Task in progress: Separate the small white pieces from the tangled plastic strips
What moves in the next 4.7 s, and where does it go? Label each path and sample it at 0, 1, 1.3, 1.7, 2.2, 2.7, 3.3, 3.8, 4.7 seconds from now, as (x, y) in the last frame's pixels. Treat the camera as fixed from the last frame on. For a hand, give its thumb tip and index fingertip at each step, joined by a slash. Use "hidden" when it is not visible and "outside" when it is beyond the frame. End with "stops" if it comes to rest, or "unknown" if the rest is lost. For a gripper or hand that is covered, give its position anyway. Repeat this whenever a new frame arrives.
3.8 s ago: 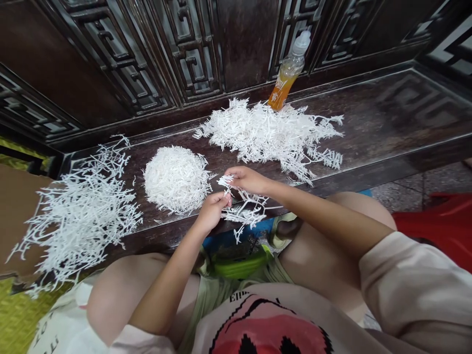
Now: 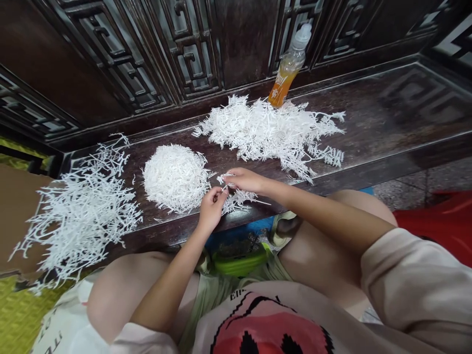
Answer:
white branched plastic strip with small pieces: (237, 196) (233, 199) (232, 197) (248, 179) (240, 200) (241, 199) (239, 201) (237, 201) (245, 191)
left hand: (226, 191)/(226, 194) (223, 195)/(221, 205) (223, 197)/(219, 206) (227, 209)/(227, 219) (216, 190)/(218, 194) (225, 197)/(224, 191) (225, 190)/(227, 191) (224, 192)/(226, 200) (187, 182)/(192, 182)
right hand: (222, 179)/(227, 185) (219, 180)/(224, 186) (218, 181)/(223, 188) (233, 159)/(236, 166) (223, 182)/(227, 187) (223, 181)/(226, 188) (220, 183)/(223, 189) (215, 181)/(231, 189) (235, 157)/(235, 165)

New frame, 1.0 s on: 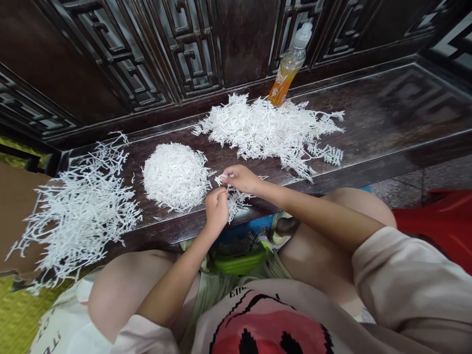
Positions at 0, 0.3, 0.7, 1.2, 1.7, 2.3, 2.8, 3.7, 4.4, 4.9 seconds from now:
white branched plastic strip with small pieces: (234, 197) (233, 195) (249, 177) (241, 198) (242, 197) (240, 199) (239, 198) (247, 189) (236, 198) (235, 199)
left hand: (224, 193)/(222, 203) (224, 195)/(221, 204) (228, 207)/(229, 217) (217, 188)/(219, 192) (226, 195)/(225, 189) (226, 188)/(228, 189) (225, 190)/(227, 198) (188, 180)/(192, 180) (210, 185)/(212, 186) (221, 188)/(222, 190)
right hand: (221, 178)/(225, 184) (219, 179)/(224, 186) (234, 157)/(238, 164) (224, 180)/(228, 185) (224, 179)/(227, 186) (221, 181)/(224, 187) (216, 179)/(233, 187) (237, 154)/(236, 163) (226, 178)/(228, 181) (224, 191)/(226, 189)

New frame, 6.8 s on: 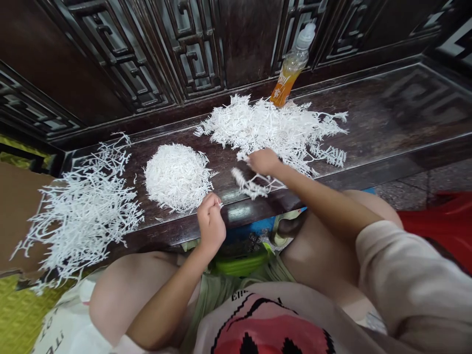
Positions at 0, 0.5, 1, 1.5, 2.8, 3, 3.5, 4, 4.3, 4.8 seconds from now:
white branched plastic strip with small pieces: (255, 181) (239, 196) (238, 197) (235, 201) (240, 208) (232, 195) (235, 203) stops
left hand: (215, 202)/(217, 208) (218, 190)/(218, 191) (222, 190)/(220, 189) (221, 191)/(223, 192) (214, 193)/(212, 198) (206, 189)/(209, 193) (197, 181)/(199, 179) (223, 195)/(225, 192) (223, 195)/(226, 190) (221, 193)/(222, 192)
right hand: (243, 165)/(249, 171) (231, 182)/(233, 188) (223, 189)/(226, 190) (222, 189)/(224, 196) (229, 187)/(231, 198) (229, 180)/(228, 189) (224, 191)/(227, 198) (224, 194)/(233, 200) stops

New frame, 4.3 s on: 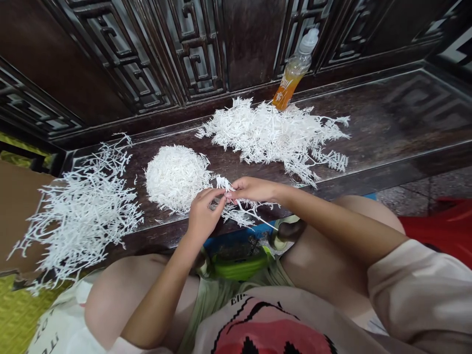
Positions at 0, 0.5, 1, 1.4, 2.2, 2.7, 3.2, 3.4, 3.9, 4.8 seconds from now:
white branched plastic strip with small pieces: (240, 206) (239, 207) (239, 207) (238, 208) (236, 215) (237, 208) (238, 209) (239, 211) (240, 209) (233, 216)
left hand: (224, 198)/(227, 193) (223, 195)/(223, 195) (223, 196)/(223, 199) (221, 196)/(220, 201) (219, 197)/(220, 200) (217, 198)/(219, 201) (222, 200)/(225, 198) (223, 200)/(227, 198) (222, 199)/(226, 196) (223, 200)/(225, 201)

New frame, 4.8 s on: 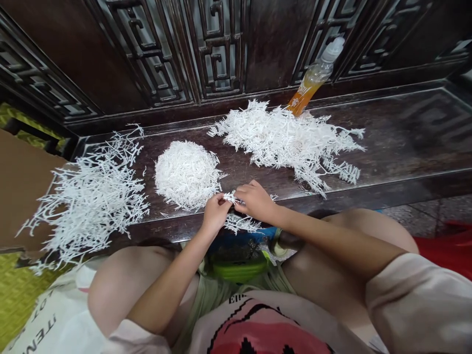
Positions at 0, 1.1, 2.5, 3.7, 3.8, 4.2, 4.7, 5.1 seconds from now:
white branched plastic strip with small pieces: (240, 216) (246, 217) (242, 207) (223, 180) (212, 178) (237, 177) (302, 177) (275, 196)
left hand: (232, 199)/(233, 201) (229, 202)/(233, 200) (167, 178)/(164, 176) (140, 215)/(144, 207) (150, 216)/(153, 212) (171, 216)/(172, 214) (169, 214)/(170, 214) (166, 181)/(167, 181)
right hand: (236, 203)/(238, 201) (233, 202)/(238, 206) (236, 189)/(233, 197) (203, 158)/(215, 162) (194, 158)/(204, 161) (229, 152)/(247, 155) (290, 144)/(297, 154) (268, 166)/(281, 173)

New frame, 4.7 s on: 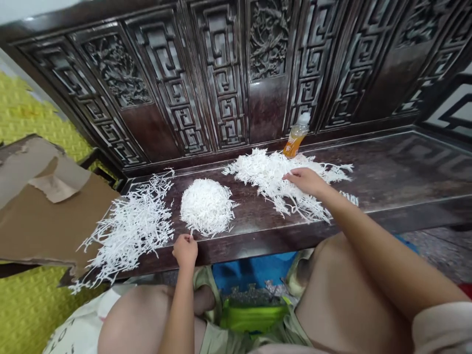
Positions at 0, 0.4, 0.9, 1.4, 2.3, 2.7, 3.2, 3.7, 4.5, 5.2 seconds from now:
white branched plastic strip with small pieces: (296, 200) (278, 216) (278, 209) (270, 213) (270, 210) (263, 223) (261, 219) (259, 228) stops
left hand: (191, 236)/(191, 237) (193, 206)/(193, 207) (190, 209)/(190, 210) (205, 232)/(203, 231) (241, 217)/(241, 221) (254, 214)/(250, 207) (250, 218)/(254, 217) (250, 213)/(252, 213) (239, 214)/(242, 218) (244, 218)/(246, 221)
right hand: (282, 176)/(289, 183) (268, 192)/(279, 196) (267, 189)/(278, 194) (263, 194)/(275, 198) (270, 192)/(266, 199) (257, 198)/(253, 202) (259, 199)/(260, 206) (252, 208)/(258, 219) (257, 203)/(261, 210) (249, 213)/(252, 221)

